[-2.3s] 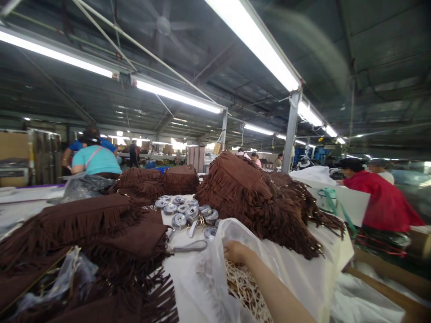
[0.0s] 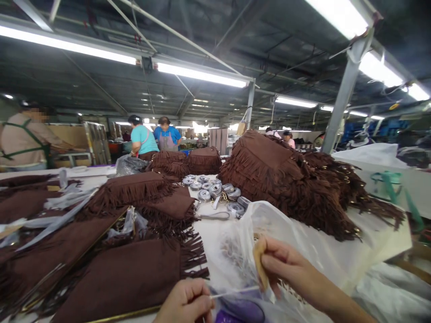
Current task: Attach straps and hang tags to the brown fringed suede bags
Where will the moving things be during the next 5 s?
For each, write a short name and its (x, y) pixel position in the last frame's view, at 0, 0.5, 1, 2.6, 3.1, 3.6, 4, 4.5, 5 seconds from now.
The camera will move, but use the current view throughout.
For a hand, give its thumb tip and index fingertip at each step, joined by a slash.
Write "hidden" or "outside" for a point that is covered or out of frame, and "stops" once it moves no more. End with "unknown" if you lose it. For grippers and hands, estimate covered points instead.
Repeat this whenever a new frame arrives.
brown fringed suede bag: (128, 278) (128, 278) (128, 278) (133, 286) (129, 284) (127, 281) (121, 280) stops
kraft hang tag with string: (261, 263) (233, 285) (210, 304) outside outside (195, 317) (192, 299) (188, 288) (184, 276)
left hand: (216, 301)/(208, 312) (190, 310)/outside (187, 291)/(190, 299) unknown
right hand: (257, 261)/(256, 269) (190, 315)/(184, 316) (198, 262)/(193, 262) (188, 316)/outside (189, 318)/outside (182, 300)/(174, 299) (174, 278)/(177, 288) (176, 276)/(182, 284) (187, 274)/(178, 262)

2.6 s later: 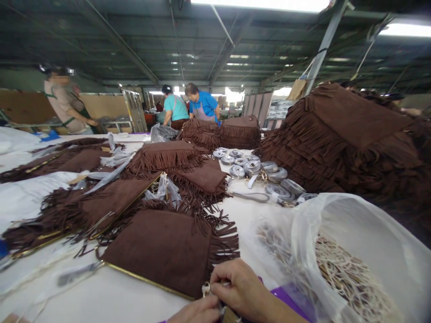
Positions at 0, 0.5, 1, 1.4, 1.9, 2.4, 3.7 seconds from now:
brown fringed suede bag: (165, 249) (162, 245) (159, 244) (154, 241) (154, 241) (154, 241) (163, 238)
kraft hang tag with string: (230, 316) (228, 316) (226, 295) (224, 279) (220, 268) (217, 258) (194, 224)
right hand: (218, 289)/(209, 294) (218, 290)/(207, 296) (212, 275)/(203, 270) (204, 251)/(207, 261) (207, 251)/(212, 260) (221, 257)/(209, 239) unknown

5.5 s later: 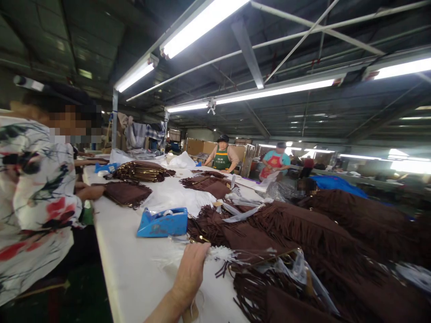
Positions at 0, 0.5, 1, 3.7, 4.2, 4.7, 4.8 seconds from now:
brown fringed suede bag: (290, 305) (290, 305) (290, 305) (290, 305) outside outside outside
white serrated plastic strip: (210, 254) (206, 235) (223, 287) hidden hidden hidden hidden
left hand: (203, 256)/(212, 248) (198, 215)/(196, 214) (222, 243)/(220, 241) unknown

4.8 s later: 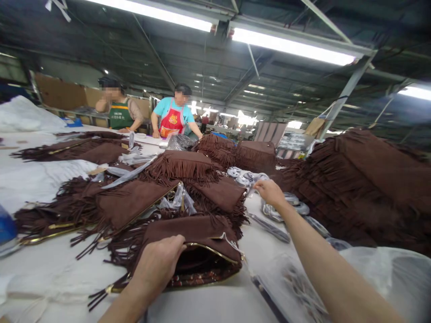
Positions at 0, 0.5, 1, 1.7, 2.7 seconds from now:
brown fringed suede bag: (192, 245) (191, 244) (185, 246) (187, 246) (180, 241)
coiled strap in grey wrap: (253, 189) (273, 221) (277, 241) outside (279, 296)
left hand: (178, 245)/(179, 252) (177, 247)/(180, 253) (192, 267)/(198, 271) (191, 260)/(197, 246) (211, 246)/(216, 251)
right hand: (253, 191)/(255, 190) (264, 203)/(266, 202) (257, 231)/(258, 225) (271, 269)/(269, 281) (229, 247)/(228, 251)

